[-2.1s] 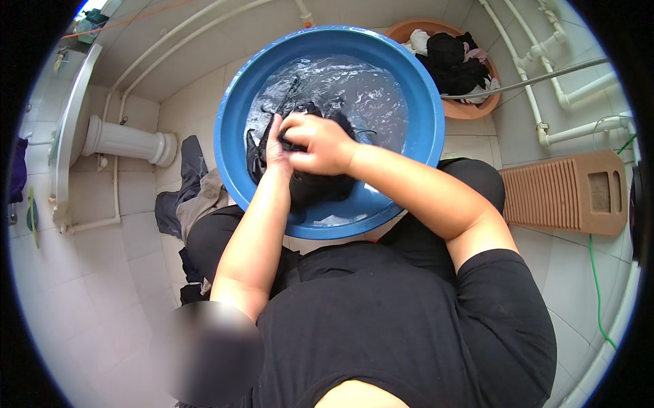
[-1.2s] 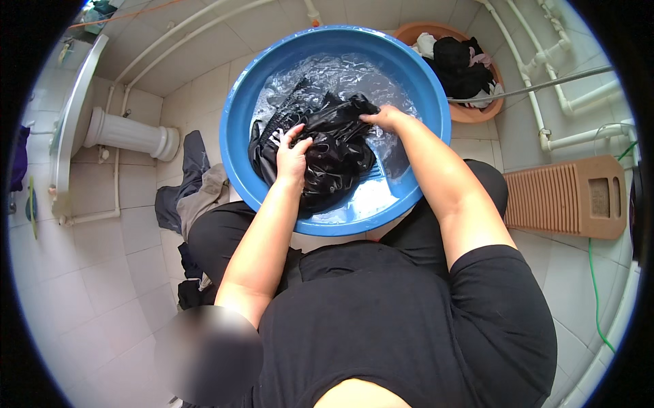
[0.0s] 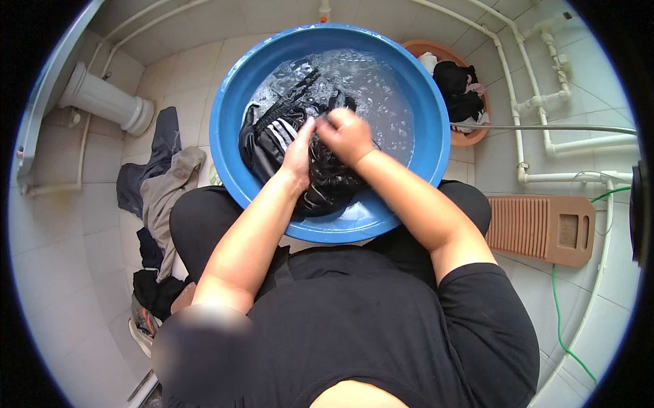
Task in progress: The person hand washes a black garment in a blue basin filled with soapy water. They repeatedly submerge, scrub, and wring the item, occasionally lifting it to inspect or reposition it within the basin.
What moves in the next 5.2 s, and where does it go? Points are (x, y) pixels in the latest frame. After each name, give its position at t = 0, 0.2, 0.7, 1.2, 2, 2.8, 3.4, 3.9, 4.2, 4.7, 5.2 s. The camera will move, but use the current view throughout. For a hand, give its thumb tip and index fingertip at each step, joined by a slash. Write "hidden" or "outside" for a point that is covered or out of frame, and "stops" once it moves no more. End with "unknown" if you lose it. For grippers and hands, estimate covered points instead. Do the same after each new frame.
black garment with white stripes: (309, 153) (316, 151) (310, 154) (301, 152) (315, 152) (308, 139) (318, 149) (310, 154) (308, 136) (321, 154) (313, 131)
left hand: (310, 124)/(329, 128) (317, 122)/(316, 117) (314, 122)/(323, 119) (310, 128)/(321, 134) (303, 114)/(306, 112) (300, 115)/(309, 126) (316, 123)/(316, 112) (302, 114)/(314, 113) (305, 119)/(311, 128) (322, 121)/(318, 115) (286, 131)/(305, 118)
right hand: (320, 128)/(332, 126) (361, 108)/(379, 93) (330, 125)/(331, 120) (305, 141)/(320, 145) (348, 115)/(351, 108) (295, 142)/(307, 146) (363, 112)/(373, 108) (309, 125)/(320, 126) (296, 150)/(306, 149) (367, 123)/(381, 120) (282, 171)/(290, 161)

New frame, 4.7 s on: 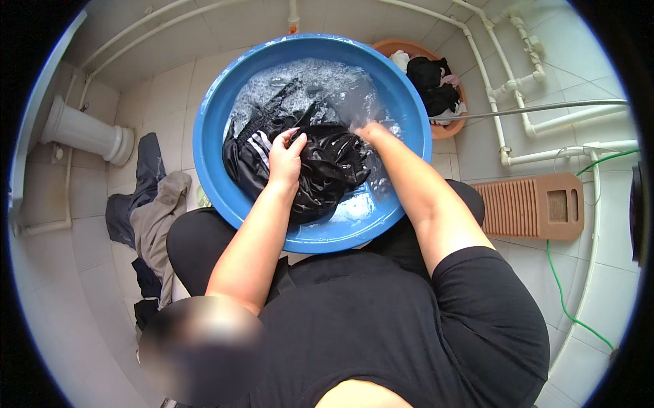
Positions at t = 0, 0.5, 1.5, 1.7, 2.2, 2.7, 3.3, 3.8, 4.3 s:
black garment with white stripes: (305, 165) (296, 146) (303, 163) (301, 165) (300, 164) (305, 162) (289, 150) (287, 152) (301, 152)
left hand: (303, 134)/(298, 128) (270, 148)/(287, 133) (304, 138)/(302, 127) (287, 130)/(300, 126) (287, 135)/(301, 135) (301, 138)/(295, 127) (285, 132)/(296, 125) (284, 136)/(297, 142) (311, 203)/(301, 202)
right hand: (346, 129)/(359, 124) (272, 189)/(278, 178) (343, 127)/(354, 125) (310, 131)/(311, 124) (294, 140)/(302, 144) (342, 117)/(347, 106) (286, 187)/(299, 178) (274, 177)/(285, 176) (346, 129)/(354, 123)

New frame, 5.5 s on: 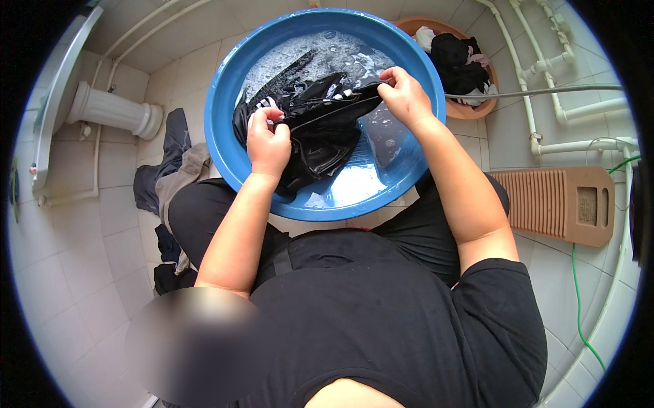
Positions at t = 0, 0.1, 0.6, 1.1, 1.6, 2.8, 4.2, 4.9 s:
left hand: (280, 124)/(279, 115) (276, 124)/(275, 115) (302, 105)/(297, 90) (306, 120)/(308, 90) (325, 104)/(316, 88) (329, 105)/(312, 110) (328, 118)/(322, 111) (334, 136)/(326, 119)
right hand: (382, 86)/(384, 78) (386, 82)/(387, 75) (351, 100)/(343, 100) (358, 90)/(353, 92) (344, 99)/(338, 96) (339, 106)/(333, 106) (342, 114)/(333, 112) (348, 114)/(339, 114)

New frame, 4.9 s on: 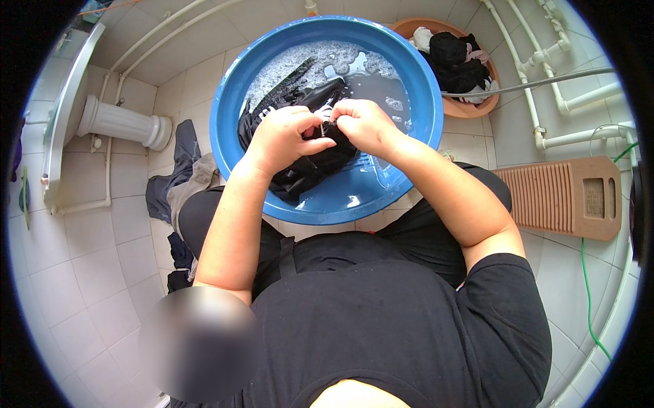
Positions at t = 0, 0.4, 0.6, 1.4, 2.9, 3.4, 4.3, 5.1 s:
black garment with white stripes: (312, 148) (312, 149) (312, 145) (317, 143) (308, 131) (320, 127) (298, 132) (301, 130)
left hand: (330, 142)/(320, 126) (330, 135)/(318, 129) (332, 134)/(321, 129) (323, 132)/(314, 127) (270, 106)/(276, 92) (323, 110)/(320, 97) (293, 107)/(304, 103) (321, 107)/(331, 106)
right hand: (342, 120)/(335, 121) (342, 119)/(335, 121) (341, 118)/(334, 119) (350, 105)/(340, 109) (401, 72)/(401, 60) (385, 75)/(384, 64) (322, 114)/(319, 96) (369, 85)/(382, 82)

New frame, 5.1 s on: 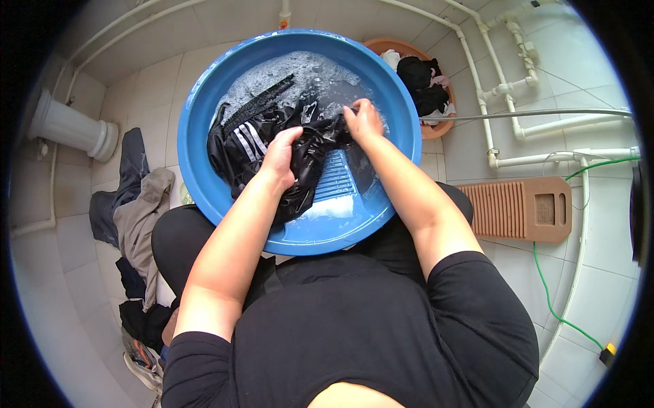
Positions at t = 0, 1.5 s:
left hand: (301, 129)/(310, 128) (288, 123)/(291, 121)
right hand: (345, 107)/(357, 105) (336, 125)/(350, 124)

